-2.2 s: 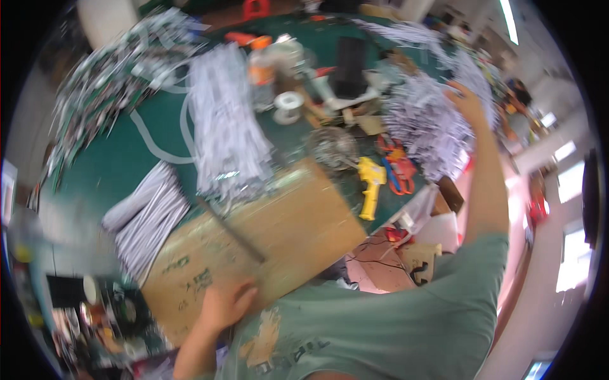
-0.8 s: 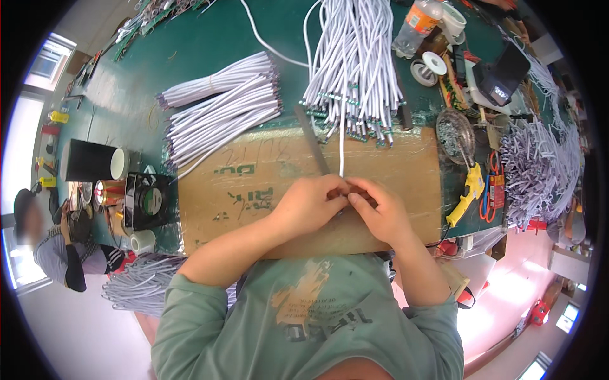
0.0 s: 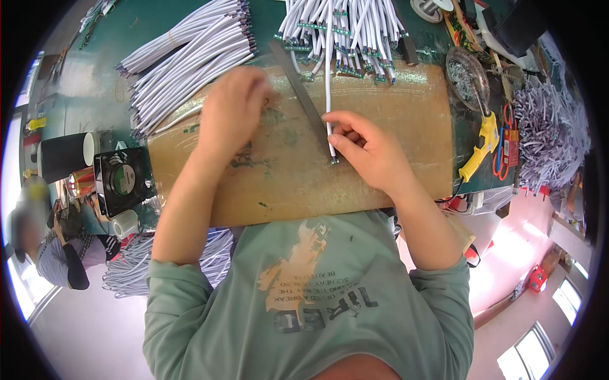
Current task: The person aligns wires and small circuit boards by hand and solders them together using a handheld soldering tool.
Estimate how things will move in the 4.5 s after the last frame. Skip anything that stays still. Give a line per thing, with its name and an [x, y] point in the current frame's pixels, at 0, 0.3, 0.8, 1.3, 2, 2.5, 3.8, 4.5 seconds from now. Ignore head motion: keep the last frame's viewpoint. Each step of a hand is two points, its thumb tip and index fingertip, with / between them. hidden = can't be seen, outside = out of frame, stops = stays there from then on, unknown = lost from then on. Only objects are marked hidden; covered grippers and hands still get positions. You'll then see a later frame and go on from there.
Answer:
short white wire: hidden [237, 157] [242, 162] [246, 163] [248, 164] [247, 166] [249, 158] [251, 155]
left hand: [265, 86]/[261, 80] [302, 155]/[301, 147] [308, 157]/[305, 151] [308, 157]/[306, 151] [312, 155]/[310, 150] [310, 155]/[307, 149] [317, 155]/[319, 145] [318, 154]/[321, 146]
right hand: [334, 139]/[327, 119] [329, 128]/[321, 118] stops

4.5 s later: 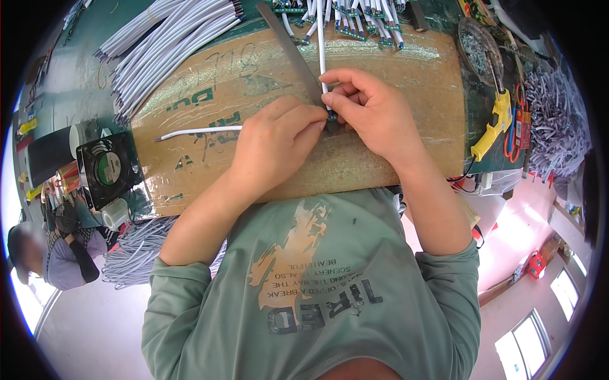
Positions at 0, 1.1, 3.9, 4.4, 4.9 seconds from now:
yellow soldering gun: [502, 107] [506, 111] [425, 175] stops
right hand: [328, 100]/[323, 83] [492, 133]/[496, 134] [417, 210]/[409, 188] [420, 209]/[411, 194] [418, 209]/[410, 197]

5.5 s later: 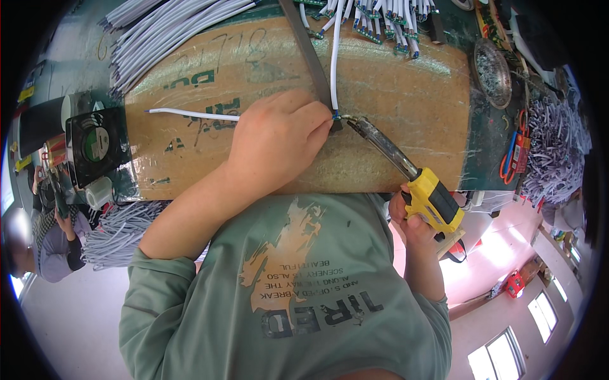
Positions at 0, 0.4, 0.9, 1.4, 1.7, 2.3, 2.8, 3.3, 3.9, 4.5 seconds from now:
yellow soldering gun: [426, 187] [454, 182] [463, 98] [403, 95] [376, 97] [413, 153] [413, 154] [412, 153] [411, 151] [443, 148]
long white cable with small circuit board: [335, 47] [335, 47] [335, 47] [372, 72] [363, 50] [374, 57] stops
short white wire: [239, 118] [239, 119] [246, 127] [215, 125] [225, 123] [225, 120] stops
left hand: [322, 123]/[323, 118] [321, 125]/[320, 120] [328, 144]/[330, 135] [303, 92]/[298, 85] [308, 87]/[304, 82] [308, 92]/[304, 86] [311, 90]/[306, 86] stops
right hand: [409, 224]/[401, 181] [424, 223]/[423, 173] [404, 134]/[414, 84] [363, 147]/[374, 104] [353, 152]/[361, 111] [390, 203]/[392, 155] [389, 202]/[393, 169] [390, 199]/[392, 170] [395, 195]/[392, 166] [425, 194]/[415, 151]

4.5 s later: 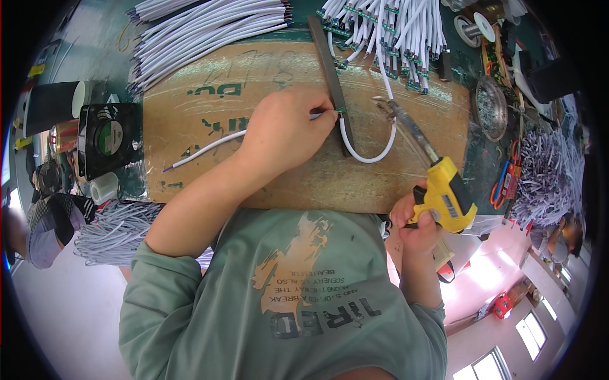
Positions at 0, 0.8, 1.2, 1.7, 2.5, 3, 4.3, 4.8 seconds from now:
yellow soldering gun: [442, 179] [499, 162] stops
long white cable with small circuit board: [389, 89] [384, 86] [379, 82] [453, 120] outside outside [340, 42] [340, 42]
short white wire: [247, 132] [242, 140] [262, 164] [318, 232] [433, 139] [427, 150] [421, 159] [421, 158]
left hand: [330, 116]/[324, 112] [324, 121]/[319, 105] [378, 115]/[385, 92] [488, 115]/[480, 89] outside [284, 40]/[279, 29] [326, 141]/[325, 134] [325, 139]/[323, 133]
right hand: [421, 216]/[413, 177] [498, 193]/[493, 182] [488, 197]/[496, 190] [357, 193]/[360, 160] [383, 133]/[382, 120] [363, 142]/[363, 127] [354, 149]/[357, 142] [353, 150]/[358, 143]

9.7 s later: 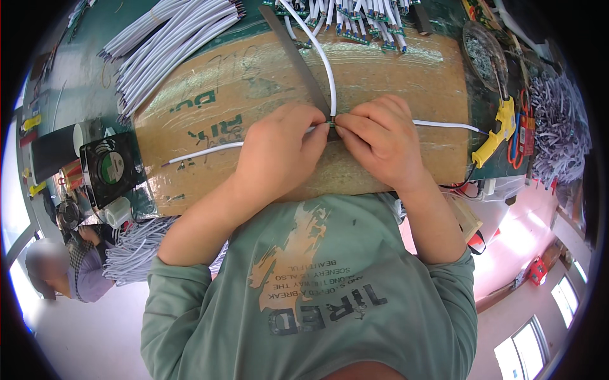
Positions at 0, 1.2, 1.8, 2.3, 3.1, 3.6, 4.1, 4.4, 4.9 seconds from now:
yellow soldering gun: [505, 115] [534, 142] [432, 188] [422, 185] [424, 181] [425, 181] [442, 179] [447, 170] [458, 174]
long white cable with small circuit board: [308, 31] [311, 36] [311, 36] [311, 36] [311, 36] [311, 36] [311, 36] [311, 36] [311, 17]
short white wire: [244, 143] [244, 146] [244, 147] [243, 147] [243, 147] [243, 147] [243, 147] [243, 147] [229, 121]
right hand: [345, 133]/[344, 123] [511, 157]/[524, 158] [423, 227]/[415, 185] [408, 221]/[405, 198] [420, 220]/[405, 186] [416, 218]/[404, 193] [435, 222]/[416, 174] [438, 212]/[420, 164] [438, 214]/[423, 162]

